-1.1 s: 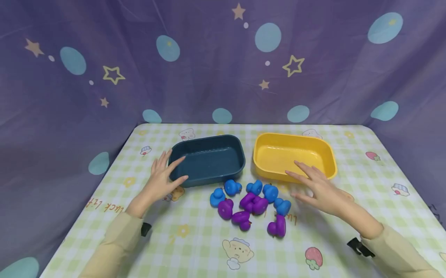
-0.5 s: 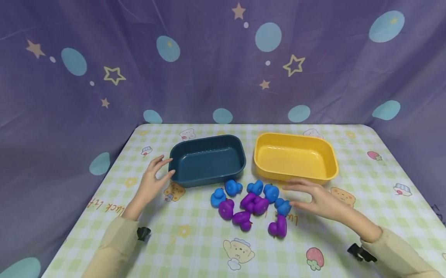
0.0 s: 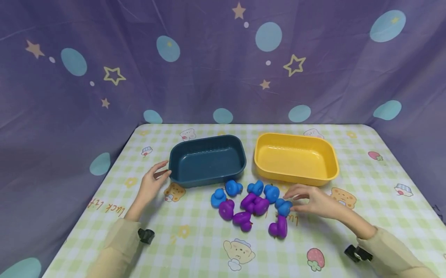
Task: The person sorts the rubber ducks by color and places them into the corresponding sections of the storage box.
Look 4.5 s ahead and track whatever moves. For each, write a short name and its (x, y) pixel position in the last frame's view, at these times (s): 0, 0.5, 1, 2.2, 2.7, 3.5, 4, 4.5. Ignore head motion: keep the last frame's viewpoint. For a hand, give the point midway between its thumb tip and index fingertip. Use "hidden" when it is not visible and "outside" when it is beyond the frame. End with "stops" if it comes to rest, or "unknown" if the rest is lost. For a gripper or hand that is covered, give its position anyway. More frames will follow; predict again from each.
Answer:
blue rubber duck: (284, 206) (284, 207) (283, 208) (273, 194) (262, 178) (243, 158) (236, 152) (233, 150)
right hand: (282, 204) (281, 208) (280, 207) (272, 190) (259, 177) (240, 155) (233, 149) (228, 148)

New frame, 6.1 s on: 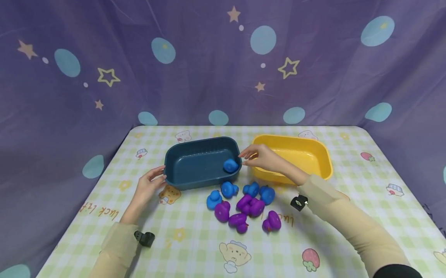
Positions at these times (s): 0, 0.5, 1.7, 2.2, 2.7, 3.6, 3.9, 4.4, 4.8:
right hand: (236, 160) (246, 171) (258, 188) (261, 194) (261, 195) (263, 196) stops

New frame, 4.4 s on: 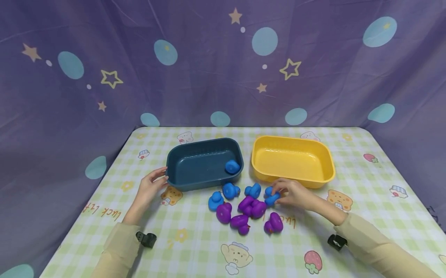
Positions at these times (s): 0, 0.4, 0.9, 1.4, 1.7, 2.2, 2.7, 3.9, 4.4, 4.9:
blue rubber duck: (272, 197) (270, 193) (263, 187) (254, 176) (250, 170) (239, 161) (231, 156) (223, 155) (223, 156) (219, 157)
right hand: (268, 200) (267, 196) (261, 189) (251, 179) (246, 172) (236, 162) (226, 157) (218, 156) stops

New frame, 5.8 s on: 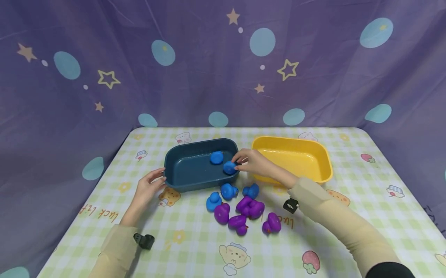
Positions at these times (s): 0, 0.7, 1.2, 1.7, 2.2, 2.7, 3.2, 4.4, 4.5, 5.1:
blue rubber duck: (251, 191) (251, 191) (251, 191) (250, 191) (251, 191) (251, 192) (252, 190) (240, 173) (237, 171) (225, 165)
right hand: (228, 165) (242, 185) (246, 190) (247, 192) (247, 192) (247, 192) (248, 191) (236, 171) (234, 169) (221, 164)

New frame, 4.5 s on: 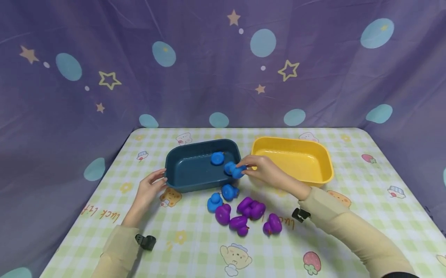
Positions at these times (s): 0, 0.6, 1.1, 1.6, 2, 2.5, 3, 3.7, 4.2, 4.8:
blue rubber duck: (238, 172) (226, 166) (222, 168) (219, 169) (217, 169) (222, 175) stops
right hand: (234, 170) (222, 164) (217, 166) (213, 167) (211, 167) (214, 166) (219, 175) (229, 191) (228, 193) (226, 194)

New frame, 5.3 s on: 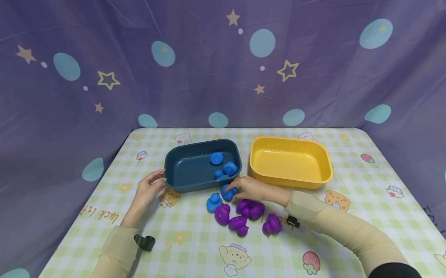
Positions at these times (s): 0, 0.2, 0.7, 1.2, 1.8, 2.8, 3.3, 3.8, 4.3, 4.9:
blue rubber duck: (229, 193) (229, 193) (229, 194) (228, 194) (227, 196) (219, 179) (214, 169) (210, 166) stops
right hand: (224, 195) (223, 195) (224, 198) (224, 198) (224, 200) (215, 184) (209, 174) (205, 170) (203, 169) (201, 168)

